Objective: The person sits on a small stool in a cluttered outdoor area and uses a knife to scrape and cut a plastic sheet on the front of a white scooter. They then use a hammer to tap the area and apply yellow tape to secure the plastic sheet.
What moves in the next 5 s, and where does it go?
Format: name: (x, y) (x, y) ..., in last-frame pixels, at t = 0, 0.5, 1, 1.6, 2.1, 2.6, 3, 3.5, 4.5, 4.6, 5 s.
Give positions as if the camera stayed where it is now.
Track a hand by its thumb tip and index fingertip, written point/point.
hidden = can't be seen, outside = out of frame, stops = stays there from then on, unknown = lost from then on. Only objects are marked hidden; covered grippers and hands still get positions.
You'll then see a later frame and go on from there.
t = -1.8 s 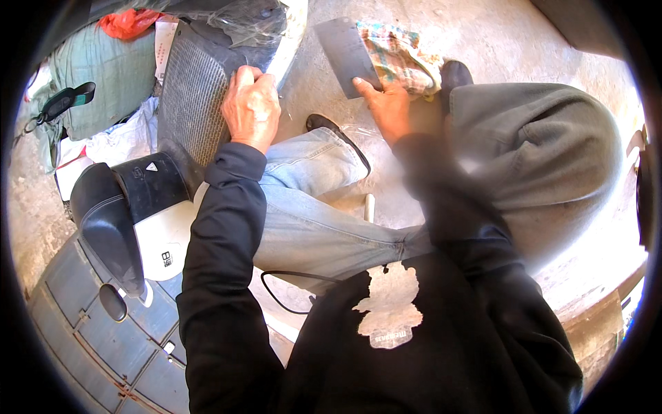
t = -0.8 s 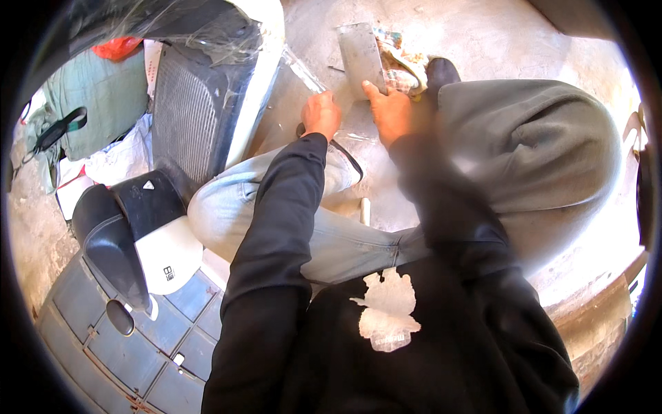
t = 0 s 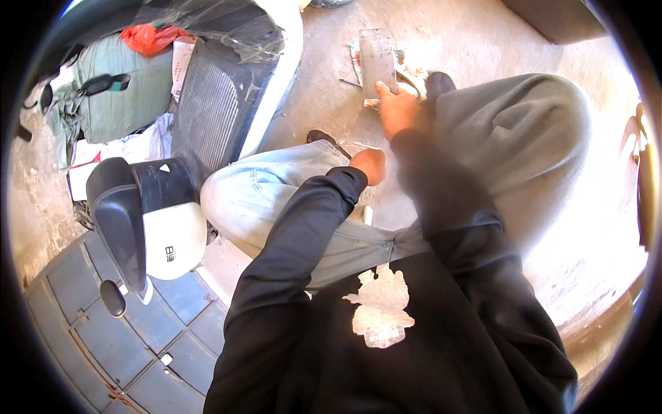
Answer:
metal cleaver: (379, 66) (376, 63) (375, 67) (373, 69) (374, 70) (376, 72) (375, 71) (373, 71) (373, 72) (372, 72) (356, 72)
narrow strip of clear tape: (357, 148) (377, 153) (363, 158) stops
crumpled strip of clear tape: (253, 43) (253, 43) (253, 43) (253, 43) (253, 43) (253, 43) (254, 44) (245, 51) (239, 51) (240, 51) (246, 50)
left hand: (377, 169)/(375, 166) (369, 154)/(372, 150) (261, 92)/(253, 101) (251, 75)/(240, 59) (261, 71)/(250, 57) (255, 52)/(250, 53) (250, 45)/(247, 44) (252, 45)/(251, 47) (261, 54)/(262, 55) stops
right hand: (378, 84)/(387, 95) (378, 84)/(385, 92) (376, 88)/(387, 90) (377, 90)/(383, 95) (375, 89)/(379, 99) (377, 95)/(384, 100) (378, 96)/(384, 101) (378, 95)/(383, 104) (376, 95)/(381, 99) (375, 96)/(381, 99) (364, 93)/(372, 103)

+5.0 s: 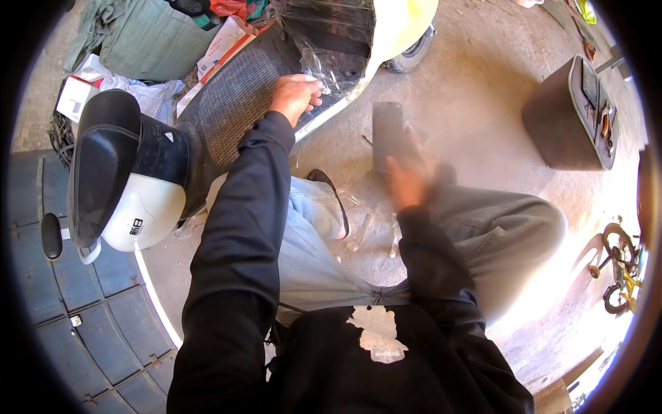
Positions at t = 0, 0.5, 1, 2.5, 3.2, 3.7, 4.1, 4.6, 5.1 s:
metal cleaver: (389, 138) (383, 131) (383, 132) (375, 125) (366, 109) (391, 101) (396, 104) (387, 106) (387, 106)
left hand: (320, 83)/(319, 85) (319, 83)/(309, 80) (323, 73)/(320, 75) (312, 77)/(312, 79) (309, 53)/(307, 59) (322, 54)/(320, 59) (316, 50)/(316, 58) (317, 55)/(308, 59) (318, 44)/(307, 67)
right hand: (388, 159)/(390, 170) (386, 155)/(386, 164) (386, 156)/(386, 165) (382, 149)/(383, 148) (374, 137)/(375, 142) (397, 135)/(402, 139) (401, 135)/(406, 141) (396, 140)/(404, 130) (396, 139)/(402, 138)

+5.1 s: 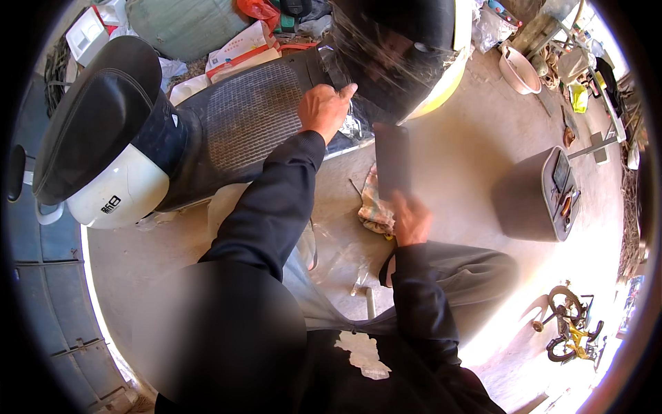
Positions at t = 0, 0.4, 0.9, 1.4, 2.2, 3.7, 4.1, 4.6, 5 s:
metal cleaver: (393, 162) (396, 167) (399, 165) (407, 162) (411, 168) (432, 142) (425, 134) (426, 139) (425, 143)
crumpled strip of clear tape: (353, 119) (349, 111) (357, 117) (349, 130) (371, 126) (372, 135) (371, 137) (370, 141) (371, 145)
left hand: (354, 88)/(334, 104) (334, 48)/(330, 59) (339, 99)/(336, 97) (311, 123)/(306, 123) (351, 123)/(341, 113) (343, 152)/(343, 144) (346, 158)/(346, 150) (348, 159)/(349, 151) (351, 161)/(352, 154)
right hand: (395, 193)/(397, 193) (401, 196)/(398, 197) (400, 194)/(397, 200) (406, 191)/(401, 199) (408, 194)/(406, 201) (420, 137)/(412, 128) (412, 136)/(404, 127) (396, 138)/(391, 128) (391, 141)/(392, 128)

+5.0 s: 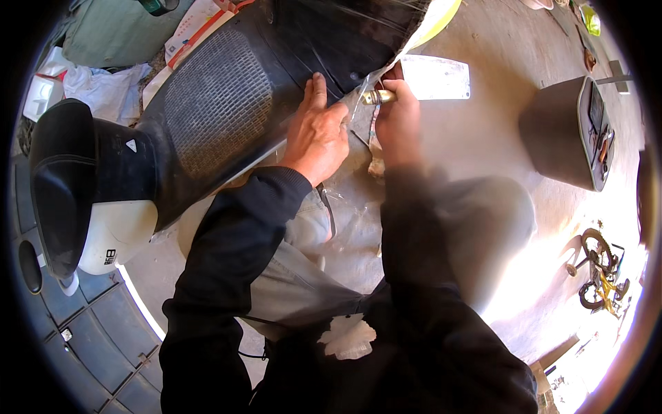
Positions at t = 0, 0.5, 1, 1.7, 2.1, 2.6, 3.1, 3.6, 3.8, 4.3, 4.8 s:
metal cleaver: (431, 79) (430, 74) (427, 74) (425, 80) (421, 80) (421, 79) (420, 84) (424, 102) (433, 102) (444, 104) (442, 109)
crumpled strip of clear tape: (355, 101) (364, 106) (340, 107) (330, 104) (333, 99) (334, 96) (327, 98) (332, 96) (332, 96) (334, 77) (335, 75)
left hand: (338, 122)/(337, 113) (343, 133)/(346, 98) (322, 95)/(295, 91) (333, 101)/(302, 85) (331, 98)/(300, 83) (329, 97)/(299, 83) (330, 89)/(302, 85) (305, 92)/(298, 96) (325, 63)/(313, 61) (325, 68)/(321, 64) (314, 74)/(317, 64)
right hand: (387, 83)/(385, 65) (386, 81)/(383, 62) (386, 79)/(381, 63) (383, 82)/(382, 71) (380, 80)/(376, 74) (380, 78)/(376, 73) (379, 81)/(378, 81) (387, 105)/(386, 85) (387, 109)/(383, 92) (401, 132)/(393, 123) (408, 152)/(410, 153)

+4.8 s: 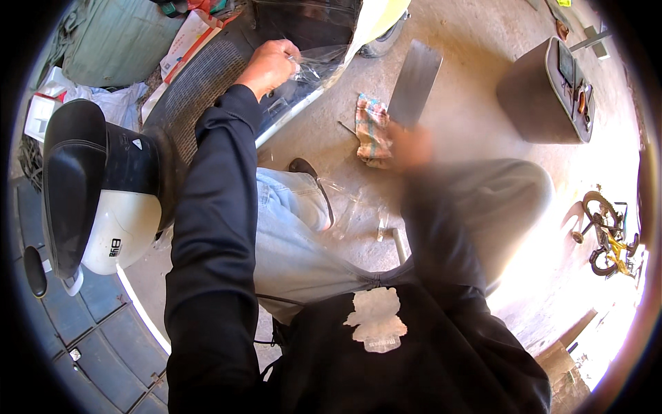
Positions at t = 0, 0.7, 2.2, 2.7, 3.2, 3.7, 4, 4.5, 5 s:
metal cleaver: (415, 85) (363, 89) (341, 50) (348, 58) (350, 75) (336, 67) (331, 64) (332, 76) (352, 117)
crumpled strip of clear tape: (316, 66) (324, 69) (321, 71) (307, 78) (310, 69) (315, 73) (315, 73) (314, 73) (293, 97)
left hand: (297, 67)/(299, 60) (329, 64)/(319, 58) (324, 61)/(320, 60) (304, 62)/(301, 60) (316, 74)/(307, 65) (313, 68)/(310, 67) (311, 67)/(310, 64) (311, 70)/(311, 66) (287, 93)/(289, 86)
right hand: (389, 127)/(392, 130) (372, 128)/(374, 128) (373, 70)/(383, 79) (374, 80)/(388, 88) (376, 98)/(387, 108) (363, 91)/(371, 101) (357, 91)/(366, 102) (351, 97)/(360, 107) (368, 146)/(376, 160)

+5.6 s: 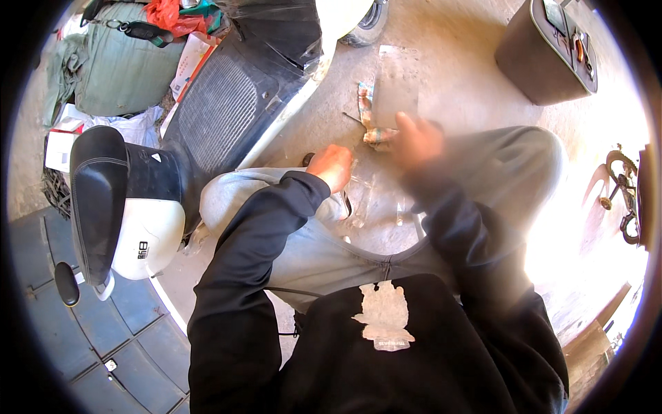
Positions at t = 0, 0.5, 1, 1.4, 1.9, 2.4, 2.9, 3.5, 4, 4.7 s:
metal cleaver: (397, 90) (394, 88) (391, 85) (393, 85) (423, 71) (350, 82) (228, 100) (237, 88) (245, 80) (233, 74)
crumpled strip of clear tape: (356, 186) (364, 199) (362, 204) (368, 207) (373, 196) (370, 190) stops
left hand: (342, 166)/(344, 164) (364, 181)/(348, 178) (355, 196)/(348, 193) (362, 209)/(351, 204) (369, 186)/(358, 182) (337, 136)/(373, 144) (237, 101)/(259, 92) (241, 78)/(246, 84) stops
right hand: (399, 114)/(397, 123) (395, 112)/(393, 126) (391, 111)/(390, 127) (394, 110)/(391, 123) (420, 91)/(417, 104) (361, 118)/(359, 133) (315, 82)/(323, 102) (350, 36)/(341, 45) (335, 42)/(332, 38) (348, 46)/(339, 43)

